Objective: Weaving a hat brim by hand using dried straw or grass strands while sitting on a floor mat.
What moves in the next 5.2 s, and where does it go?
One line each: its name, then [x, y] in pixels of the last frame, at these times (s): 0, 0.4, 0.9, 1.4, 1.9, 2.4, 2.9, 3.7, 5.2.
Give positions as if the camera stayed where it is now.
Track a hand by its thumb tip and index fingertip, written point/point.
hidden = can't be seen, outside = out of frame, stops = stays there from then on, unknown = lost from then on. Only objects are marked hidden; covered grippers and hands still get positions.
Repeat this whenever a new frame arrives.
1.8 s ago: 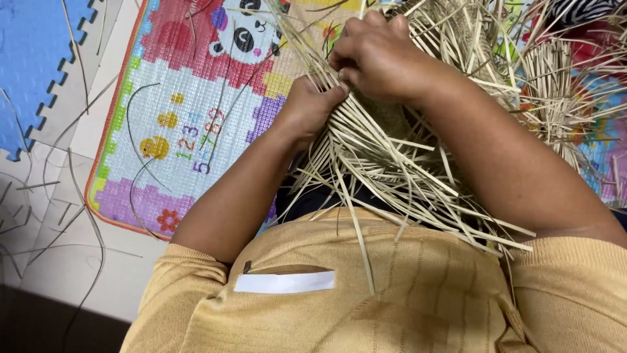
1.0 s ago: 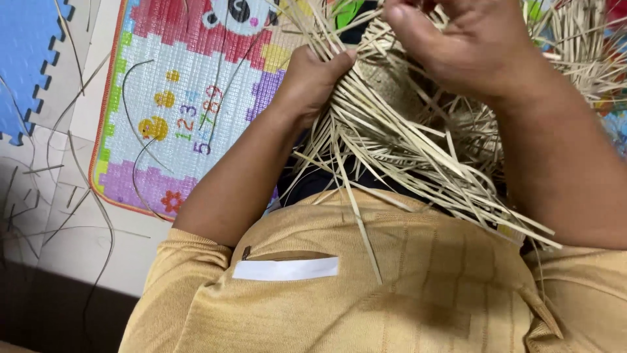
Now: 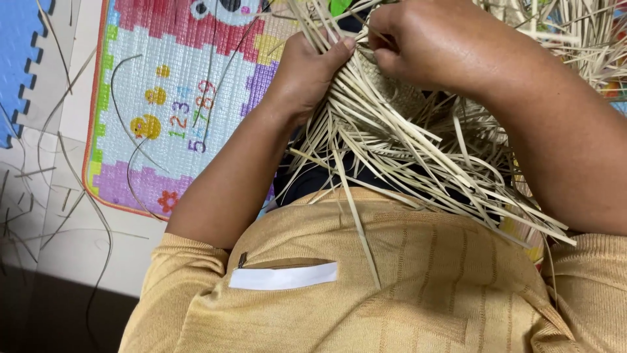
partly woven straw hat: [411, 93] [418, 90] [413, 83] [406, 84] [404, 80] [412, 71] [418, 71] [404, 72] [442, 74]
left hand: [350, 47]/[352, 51] [352, 49]/[351, 51] [344, 46]/[339, 46] [342, 46]/[338, 51] [342, 43]/[340, 53] [349, 46]/[336, 46] [350, 48]/[344, 56] [349, 55]/[343, 55] [366, 63]/[339, 97]
right hand: [392, 55]/[389, 57] [364, 23]/[363, 22] [368, 36]/[355, 28] [366, 50]/[381, 46] [369, 54]/[385, 59] [430, 132]/[406, 119] [508, 81]/[517, 68] [500, 110]/[498, 105] [563, 82]/[536, 49]

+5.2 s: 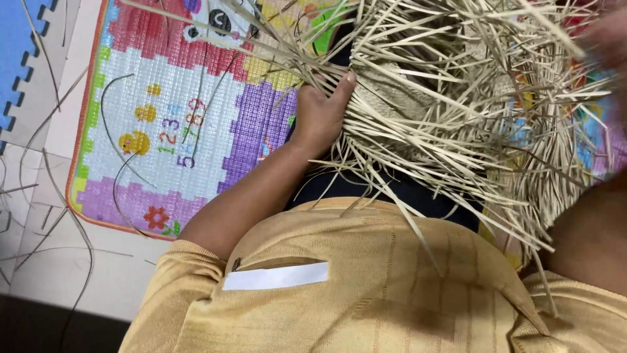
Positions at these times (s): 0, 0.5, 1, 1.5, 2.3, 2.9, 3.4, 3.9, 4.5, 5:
partly woven straw hat: [419, 90] [412, 93] [407, 88] [412, 81] [416, 79] [415, 89] [413, 89] [415, 88] [418, 85] [410, 88]
left hand: [351, 80]/[327, 110] [349, 71]/[338, 97] [352, 50]/[338, 68] [338, 57]/[335, 67] [329, 107]/[326, 112] [324, 105]/[327, 123] [329, 105]/[332, 117] [331, 108]/[339, 113] [327, 106]/[337, 110] [330, 105]/[332, 111]
right hand: [518, 95]/[494, 67] [352, 60]/[340, 44] [370, 21]/[363, 12] [304, 175]/[290, 163] [295, 187]/[291, 182] [365, 69]/[367, 71] [375, 95]/[357, 61] [349, 102]/[339, 98] [348, 110]/[341, 109] [318, 98]/[318, 93]

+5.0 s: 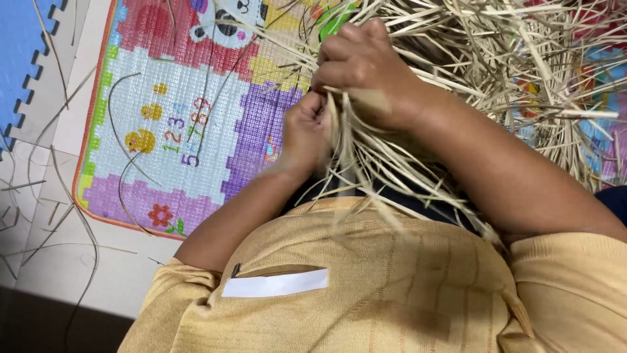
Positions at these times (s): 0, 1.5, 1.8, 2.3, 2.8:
left hand: [334, 106]/[337, 111] [336, 96]/[329, 110] [332, 97]/[333, 105] [334, 87]/[331, 95] [332, 87]/[333, 91]
right hand: [322, 99]/[323, 94] [338, 88]/[341, 83] [340, 94]/[339, 85] [325, 82]/[327, 83] [342, 68]/[335, 72]

